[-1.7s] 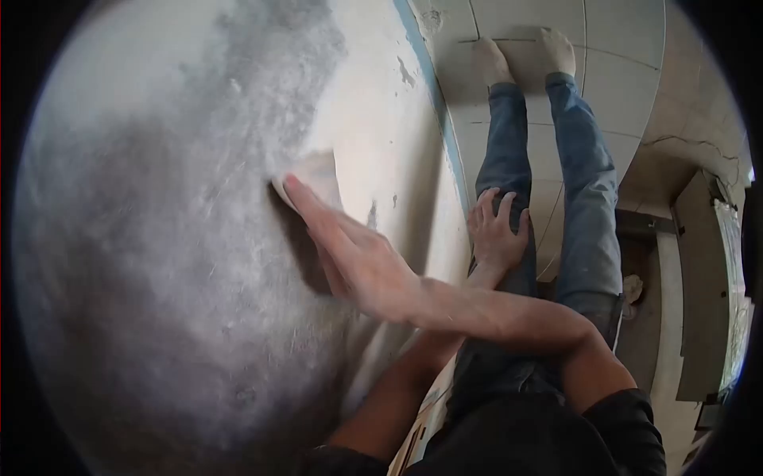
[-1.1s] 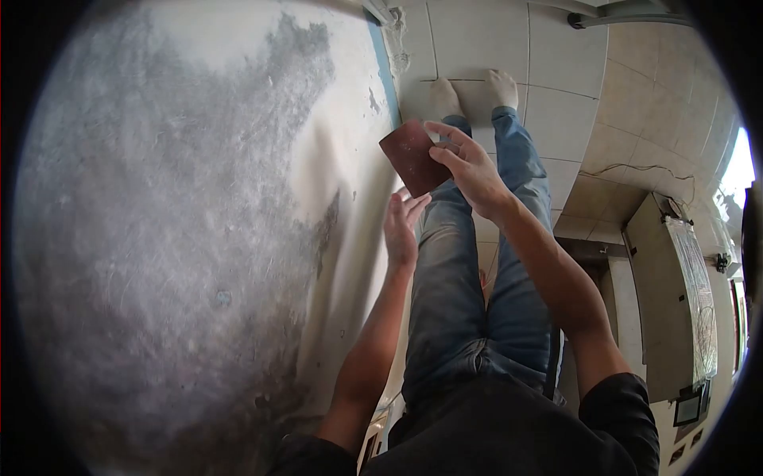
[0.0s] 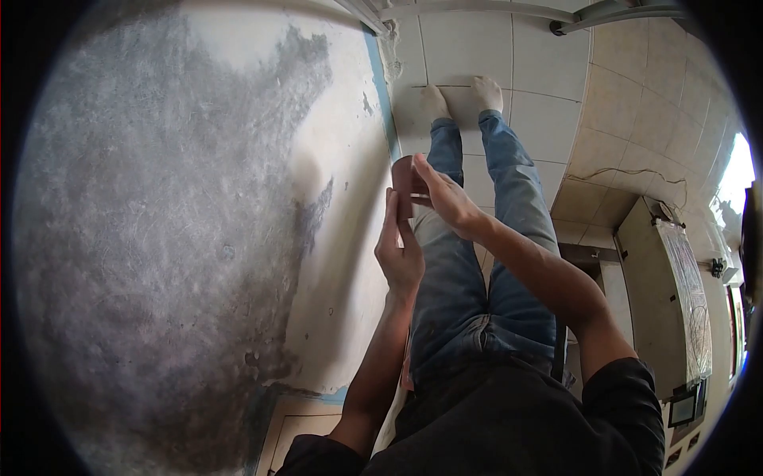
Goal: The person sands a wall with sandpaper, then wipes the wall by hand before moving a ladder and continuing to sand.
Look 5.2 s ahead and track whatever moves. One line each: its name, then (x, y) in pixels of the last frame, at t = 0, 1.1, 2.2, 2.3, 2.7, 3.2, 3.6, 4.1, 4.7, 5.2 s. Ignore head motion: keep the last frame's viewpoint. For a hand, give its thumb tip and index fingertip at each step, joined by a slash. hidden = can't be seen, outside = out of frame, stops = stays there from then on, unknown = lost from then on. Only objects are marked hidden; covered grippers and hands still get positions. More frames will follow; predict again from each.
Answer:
reddish-brown sandpaper sheet: (405, 183) (421, 223) (397, 206) (390, 201) (378, 201) (316, 227) (325, 182) (307, 179) (304, 180) (300, 182)
left hand: (400, 214)/(391, 194) (393, 244)/(410, 230) (396, 230)/(395, 219) (385, 226)/(384, 218) (411, 251)/(398, 228) (374, 263)/(357, 245) (349, 255)/(341, 238) (349, 263)/(344, 248) (356, 263)/(349, 247) (351, 254)/(350, 241)
right hand: (418, 155)/(401, 175) (376, 291)/(375, 278) (399, 247)/(383, 221) (390, 227)/(376, 199) (359, 212)/(374, 205) (318, 236)/(327, 233) (325, 196)/(325, 175) (300, 190)/(302, 167) (300, 192)/(300, 173) (292, 198)/(294, 176)

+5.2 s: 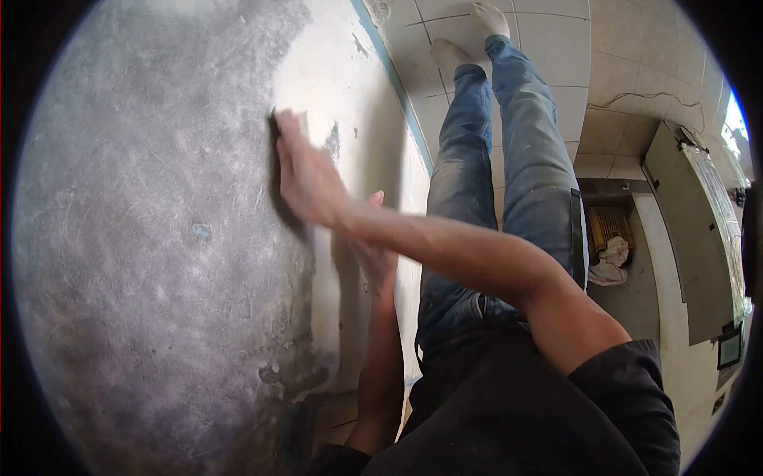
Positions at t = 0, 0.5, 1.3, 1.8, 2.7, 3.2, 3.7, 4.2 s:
reddish-brown sandpaper sheet: (291, 124) (295, 172) (301, 148) (311, 127) (350, 173) (345, 131) (289, 152) (297, 147)
left hand: (378, 208)/(373, 194) (373, 204)/(371, 191) (383, 209)/(375, 196) (372, 211)/(371, 201) (346, 199)/(361, 172) (381, 199)/(385, 186) (387, 196)/(391, 189) (385, 193)/(391, 187)
right hand: (283, 145)/(282, 119) (299, 187)/(290, 152) (303, 171)/(297, 145) (307, 144)/(304, 123) (361, 240)/(348, 165) (336, 137)/(334, 126) (287, 177)/(289, 143) (291, 162)/(305, 138)

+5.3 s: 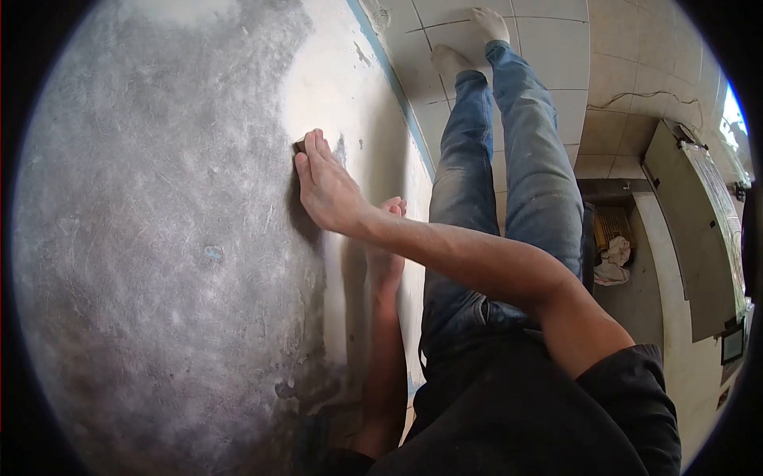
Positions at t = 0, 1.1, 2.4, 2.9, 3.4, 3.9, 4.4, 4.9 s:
reddish-brown sandpaper sheet: (305, 149) (299, 156) (297, 134) (296, 113) (290, 144) (298, 121) (297, 132) (296, 142)
right hand: (299, 162)/(310, 141) (297, 175)/(305, 136) (305, 163)/(315, 115) (298, 131)/(306, 96) (300, 170)/(288, 149) (308, 131)/(302, 117) (306, 159)/(293, 144) (309, 175)/(289, 145)

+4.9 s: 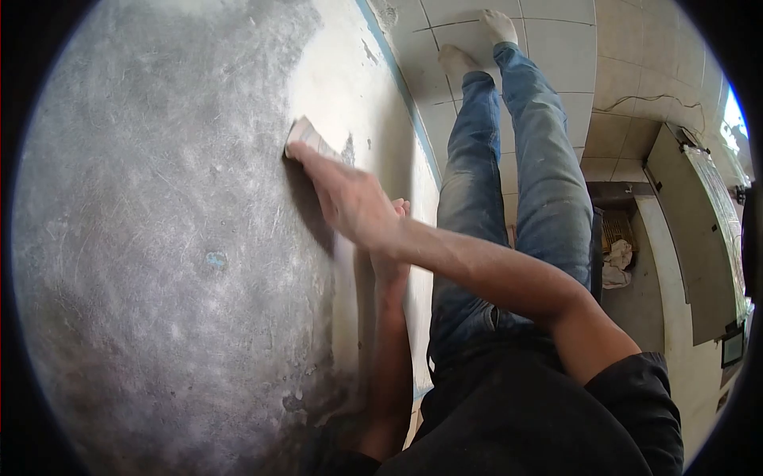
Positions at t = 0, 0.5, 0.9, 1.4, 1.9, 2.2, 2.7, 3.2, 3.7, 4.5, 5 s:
reddish-brown sandpaper sheet: (305, 139) (411, 194) (418, 214) (478, 237) (518, 237) (511, 233) (456, 226) (390, 225) (384, 213) (379, 198) (369, 194)
left hand: (396, 215)/(398, 201) (391, 193)/(401, 169) (416, 206)/(409, 193) (479, 228)/(470, 220) (522, 228)/(508, 219) (516, 222)/(502, 213) (458, 216)/(444, 206) (387, 216)/(382, 205) (381, 202)/(376, 193) (368, 188)/(365, 177) (343, 189)/(351, 170)
right hand: (319, 176)/(298, 143) (411, 170)/(406, 156) (488, 113)/(515, 156) (542, 168)/(554, 174) (584, 163)/(591, 199) (574, 166)/(587, 210) (507, 169)/(522, 206) (402, 172)/(446, 224) (415, 172)/(414, 198) (405, 115)/(403, 144) (376, 135)/(410, 176)

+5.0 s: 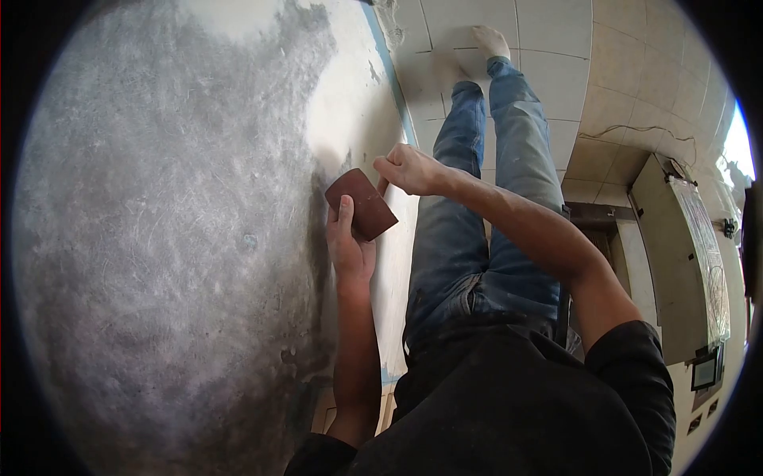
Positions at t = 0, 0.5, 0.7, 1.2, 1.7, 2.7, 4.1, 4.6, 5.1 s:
reddish-brown sandpaper sheet: (361, 203) (356, 203) (355, 203) (378, 195) (311, 130) (321, 124) (329, 118) (322, 135) (316, 160)
left hand: (343, 198)/(349, 183) (334, 197)/(346, 182) (332, 199)/(345, 182) (356, 196)/(365, 195) (381, 216)/(386, 209) (377, 216)/(380, 208) (374, 212)/(378, 206) (372, 216)/(376, 209) (376, 208)/(383, 205)
right hand: (370, 161)/(392, 192) (352, 158)/(386, 197) (353, 153)/(354, 170) (359, 168)/(362, 178) (311, 138)/(310, 129) (301, 114)/(318, 98) (311, 98)/(327, 90) (301, 117)/(319, 107) (295, 147)/(313, 130)

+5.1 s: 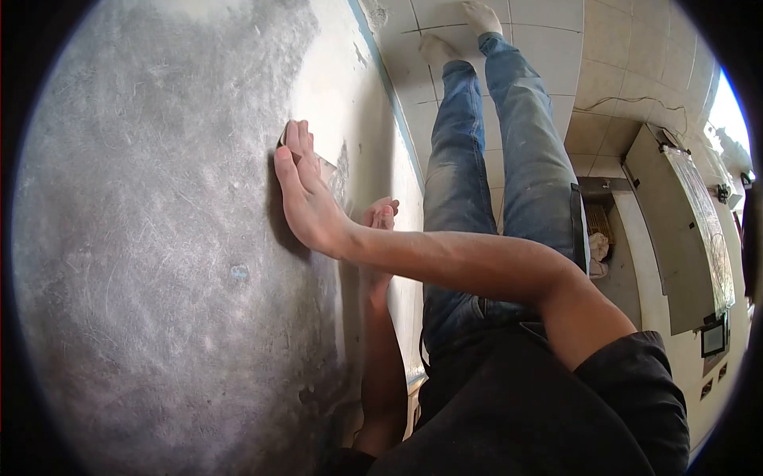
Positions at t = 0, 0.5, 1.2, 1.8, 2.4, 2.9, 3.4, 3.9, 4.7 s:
reddish-brown sandpaper sheet: (309, 157) (311, 145) (316, 133) (311, 166) (335, 135) (333, 153) (327, 170) (324, 188) (309, 137)
left hand: (385, 207)/(390, 202) (380, 210)/(385, 203) (377, 207)/(380, 201) (385, 208)/(389, 201) (383, 215)/(386, 208) (389, 217)/(388, 207) (390, 210)/(391, 205) (391, 211)/(394, 207) (355, 257)/(372, 240)
right hand: (282, 143)/(301, 121) (292, 138)/(305, 116) (293, 122)/(308, 104) (302, 176)/(311, 147) (326, 122)/(335, 113) (319, 149)/(334, 135) (319, 176)/(329, 156) (312, 184)/(322, 157) (303, 144)/(308, 126)

